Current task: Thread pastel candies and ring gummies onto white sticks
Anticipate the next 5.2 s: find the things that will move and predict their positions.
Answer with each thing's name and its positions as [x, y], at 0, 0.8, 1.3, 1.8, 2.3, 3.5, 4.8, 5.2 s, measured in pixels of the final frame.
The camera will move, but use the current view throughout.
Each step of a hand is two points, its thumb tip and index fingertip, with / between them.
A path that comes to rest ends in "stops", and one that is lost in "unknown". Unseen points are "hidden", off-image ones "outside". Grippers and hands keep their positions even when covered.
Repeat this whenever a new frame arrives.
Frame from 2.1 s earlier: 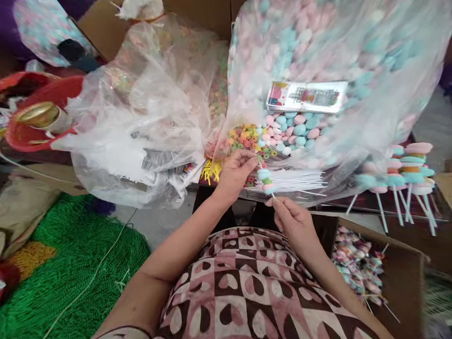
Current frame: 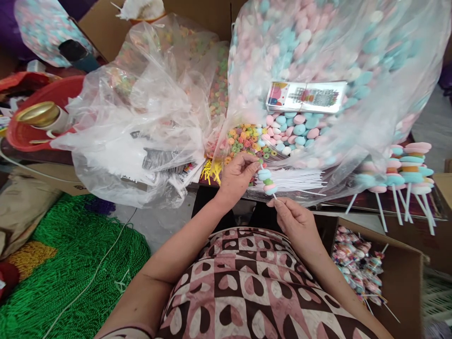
white stick stacked with candies: [268, 182] [285, 170] [283, 173] [275, 177] [264, 182] stops
left hand: [261, 163]/[257, 163] [247, 155]/[255, 150] [243, 167]/[248, 162] [249, 161]/[251, 156] [256, 160]/[252, 155] [257, 164]/[255, 157] [262, 170]/[260, 165] [257, 166]/[254, 165]
right hand: [275, 200]/[268, 206] [288, 191]/[280, 194] [287, 194]/[279, 198] [282, 197]/[273, 200] [274, 200]/[266, 206] [273, 202]/[265, 208] [275, 199]/[269, 200] [274, 200]/[266, 201]

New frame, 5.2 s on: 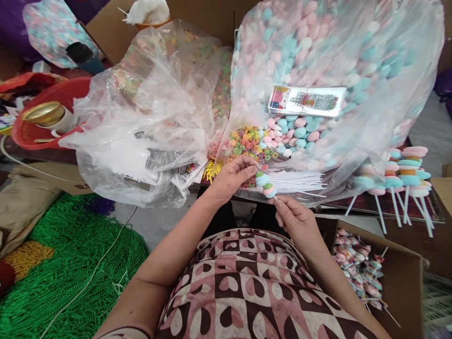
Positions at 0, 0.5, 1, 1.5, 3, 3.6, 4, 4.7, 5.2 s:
white stick stacked with candies: [266, 185] [267, 184] [289, 178] [275, 183] [271, 182] [311, 176] [309, 178] [309, 180] [328, 153]
red ring gummy: hidden hidden hidden [265, 158] hidden [314, 161] [312, 162] [311, 163] [333, 132]
left hand: [260, 166]/[256, 166] [247, 171]/[250, 170] [266, 169]/[262, 168] [271, 159]/[266, 157] [270, 162]/[277, 168] [266, 142]/[270, 142] [263, 140]/[264, 141] [285, 150]/[284, 150] [291, 154]/[291, 150]
right hand: [275, 200]/[268, 202] [277, 200]/[269, 202] [296, 197]/[287, 197] [285, 199]/[276, 201] [272, 193]/[266, 206] [311, 196]/[299, 195] [311, 198]/[299, 198] [311, 198]/[298, 198] [318, 174]/[308, 169]

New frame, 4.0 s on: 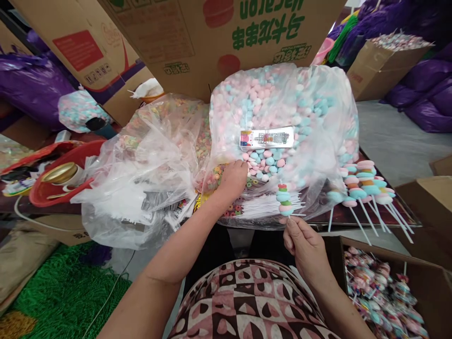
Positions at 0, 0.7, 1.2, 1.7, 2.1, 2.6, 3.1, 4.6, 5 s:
white stick stacked with candies: [284, 202] [284, 203] [289, 179] [265, 175] [258, 179] [260, 177] [263, 189] [253, 210] [249, 206]
red ring gummy: [282, 186] [282, 188] [288, 163] [261, 160] [253, 165] [256, 163] [258, 175] [249, 199] [249, 195]
white pastel candy: hidden hidden [261, 182] [259, 194] [252, 195] [251, 195] [238, 192] [246, 195] [245, 191]
left hand: [243, 172]/[245, 172] [262, 178]/[263, 177] [263, 183]/[264, 179] [253, 192]/[253, 188] [250, 190]/[254, 185] [252, 194]/[250, 183] [243, 188]/[243, 185] [245, 195]/[253, 189] [239, 190]/[246, 181]
right hand: [287, 221]/[280, 221] [287, 220]/[280, 221] [284, 198]/[280, 193] [259, 195]/[263, 196] [255, 196]/[257, 197] [256, 197]/[255, 194] [269, 208]/[262, 206] [260, 227]/[257, 229] [256, 222]/[252, 224]

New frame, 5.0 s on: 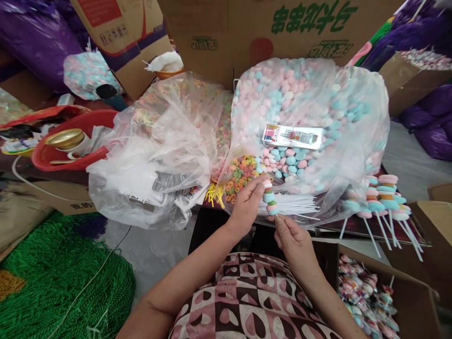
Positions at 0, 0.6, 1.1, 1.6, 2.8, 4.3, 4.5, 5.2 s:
white stick stacked with candies: [270, 201] [277, 206] [376, 199] [383, 193] hidden hidden hidden hidden
white pastel candy: [267, 185] [277, 190] [377, 179] hidden hidden hidden hidden hidden
left hand: [264, 183]/[270, 175] [283, 184]/[284, 192] [274, 189]/[267, 176] [262, 191]/[258, 183] [248, 200]/[261, 197] [258, 202]/[255, 201] [257, 200]/[255, 200] [262, 190]/[266, 192]
right hand: [276, 217]/[267, 219] [280, 222]/[266, 225] [379, 217]/[349, 214] [377, 209]/[370, 209] [265, 181]/[258, 178] [275, 199]/[275, 200] [278, 195]/[272, 193] [263, 196]/[264, 204]

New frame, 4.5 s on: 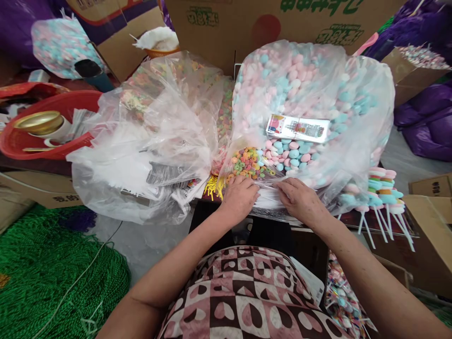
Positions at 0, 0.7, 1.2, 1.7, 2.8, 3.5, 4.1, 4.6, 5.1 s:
white stick: hidden [267, 187] [298, 192] [291, 214] [313, 186] [295, 172] [282, 182] [297, 189] [297, 187]
left hand: [259, 195]/[256, 195] [268, 185]/[271, 187] [292, 203]/[291, 202] [273, 186]/[266, 192] [272, 146]/[276, 143] [283, 186]/[278, 182] [274, 182]/[268, 185] [273, 180]/[266, 185] [275, 187]/[268, 182]
right hand: [280, 190]/[274, 188] [270, 191]/[269, 199] [321, 169]/[312, 171] [294, 209]/[279, 206] [312, 201]/[300, 201] [282, 183]/[277, 181] [277, 193]/[271, 188] [281, 188]/[277, 186] [278, 189]/[273, 184]

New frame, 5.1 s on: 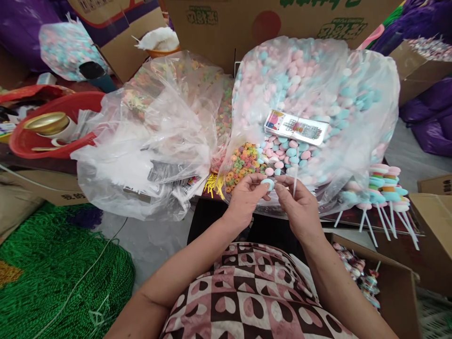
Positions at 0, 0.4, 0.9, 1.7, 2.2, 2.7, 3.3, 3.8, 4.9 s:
white stick: [295, 184] [292, 180] [272, 203] [273, 205] [271, 203] [279, 186] [277, 188] [265, 192] [307, 184]
pale blue pastel candy: [268, 185] [268, 188] [257, 181] [262, 188] [264, 188] [283, 194] [282, 197] [271, 201] [307, 190]
orange ring gummy: hidden hidden hidden hidden hidden hidden [246, 172] [254, 173] [307, 181]
left hand: [273, 183]/[266, 179] [271, 187]/[272, 186] [261, 180]/[259, 176] [261, 191]/[269, 184] [266, 195]/[270, 187] [247, 175]/[242, 171] [249, 171]/[250, 169] [260, 177]/[256, 172] [265, 171]/[270, 171]
right hand: [276, 186]/[272, 180] [279, 190]/[275, 180] [270, 214]/[259, 207] [271, 210]/[260, 210] [272, 208]/[269, 219] [285, 201]/[277, 207] [283, 206]/[273, 210] [272, 208]/[265, 214] [301, 197]/[292, 201]

